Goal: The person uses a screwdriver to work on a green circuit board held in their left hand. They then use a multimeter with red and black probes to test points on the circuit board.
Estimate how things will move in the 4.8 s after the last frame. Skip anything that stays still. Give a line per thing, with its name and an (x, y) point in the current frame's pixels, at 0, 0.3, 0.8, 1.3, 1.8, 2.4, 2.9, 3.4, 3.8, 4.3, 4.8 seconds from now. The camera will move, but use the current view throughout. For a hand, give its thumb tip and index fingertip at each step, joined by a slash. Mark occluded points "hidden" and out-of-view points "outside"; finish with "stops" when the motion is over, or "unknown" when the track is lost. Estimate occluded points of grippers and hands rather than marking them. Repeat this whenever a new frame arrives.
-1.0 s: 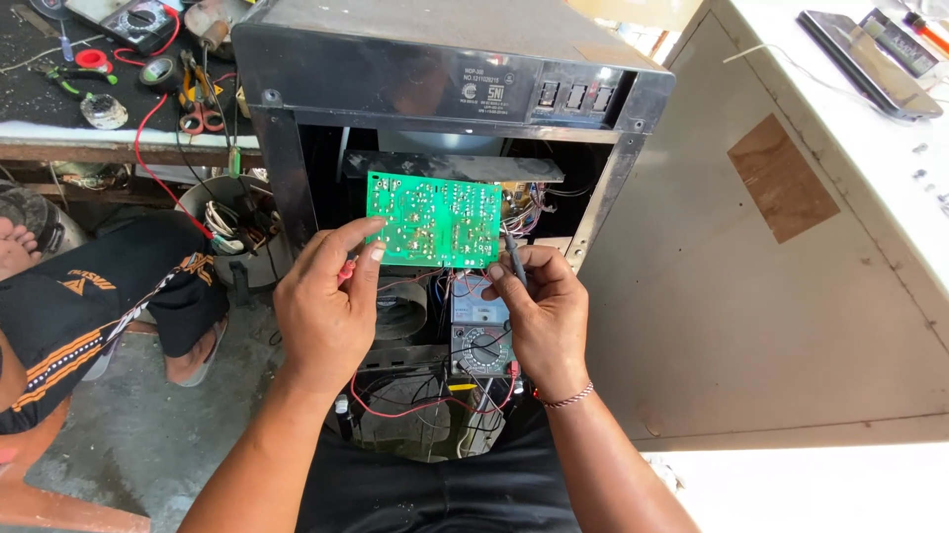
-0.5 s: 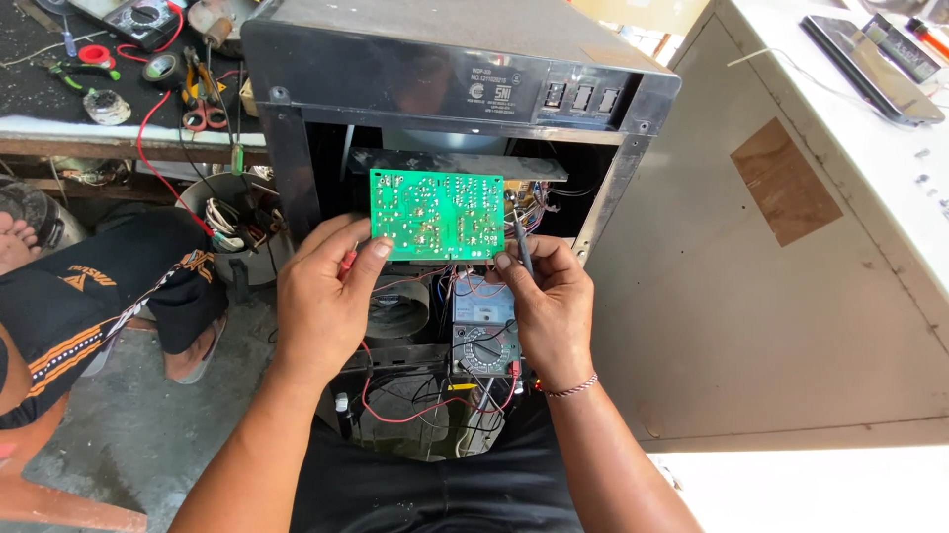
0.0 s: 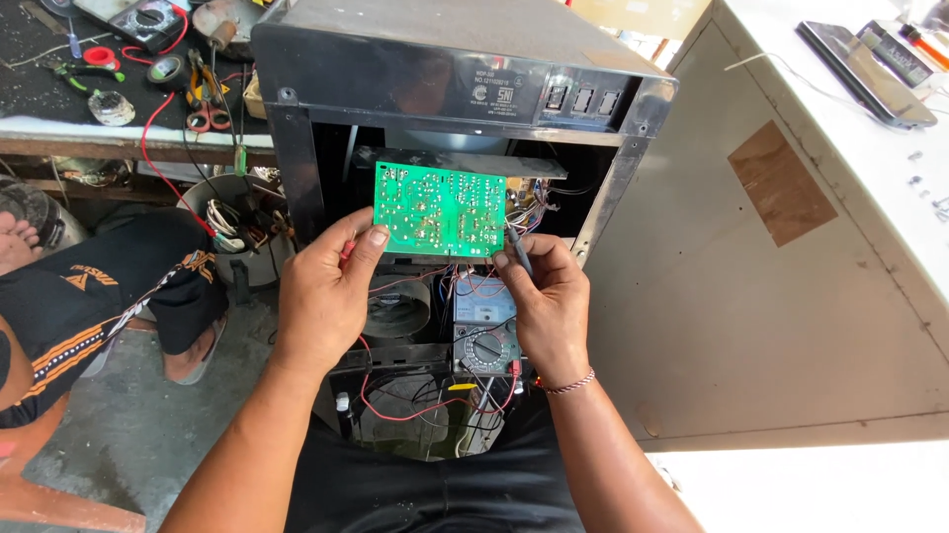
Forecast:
green circuit board: (439, 212) (440, 216) (444, 231) (446, 218) stops
red multimeter probe: (347, 250) (345, 253) (346, 266) (349, 253) (353, 249) (351, 251) (336, 268) (302, 377) (248, 434) (316, 282) (395, 243)
black multimeter probe: (520, 252) (520, 254) (517, 264) (510, 243) (506, 247) (501, 250) (526, 256) (561, 353) (704, 345) (590, 237) (564, 251)
left hand: (379, 234)/(382, 217) (378, 242)/(382, 226) (379, 255)/(382, 240) (380, 242)/(381, 226) (383, 238)/(379, 225) (379, 230)/(375, 226) (376, 252)/(362, 222) (305, 389)/(321, 365) (223, 456)/(259, 416) (342, 264)/(339, 221) (427, 224)/(422, 205)
right hand: (497, 259)/(510, 251) (497, 263)/(512, 253) (500, 273)/(515, 246) (496, 259)/(512, 223) (494, 249)/(509, 216) (491, 252)/(505, 215) (517, 274)/(503, 252) (577, 379)/(573, 336) (680, 376)/(701, 330) (591, 244)/(598, 223) (553, 252)/(551, 230)

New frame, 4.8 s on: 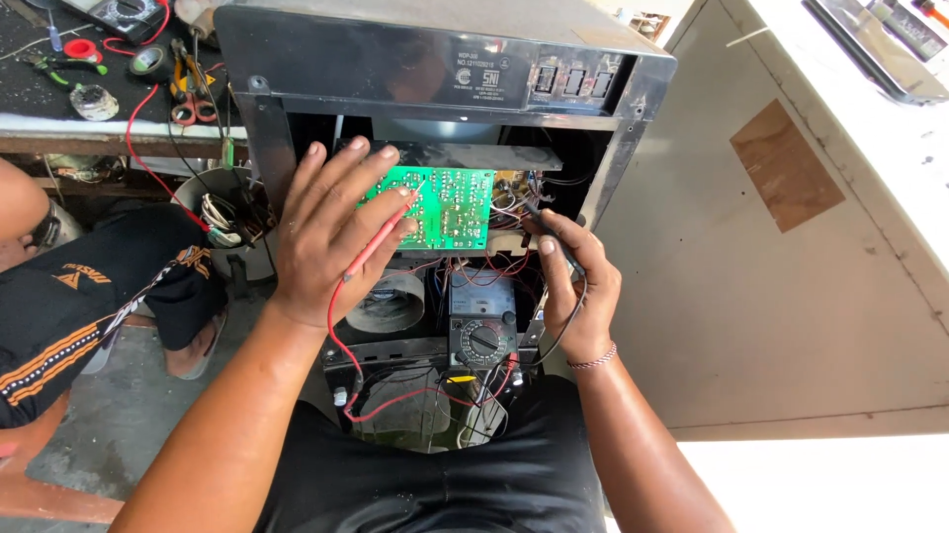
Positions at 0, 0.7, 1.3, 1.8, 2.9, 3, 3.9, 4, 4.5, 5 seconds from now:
red multimeter probe: (380, 238) (374, 243) (409, 251) (419, 248) stops
black multimeter probe: (558, 243) (532, 203) (559, 220) (545, 229) (539, 231) stops
left hand: (413, 218)/(407, 198) (410, 230)/(398, 195) (446, 248)/(448, 225) (449, 241)/(453, 219) (450, 236)/(455, 218) stops
right hand: (546, 244)/(544, 221) (489, 221)/(509, 190) (540, 217)/(540, 187) (529, 229)/(530, 212) (517, 234)/(516, 218) stops

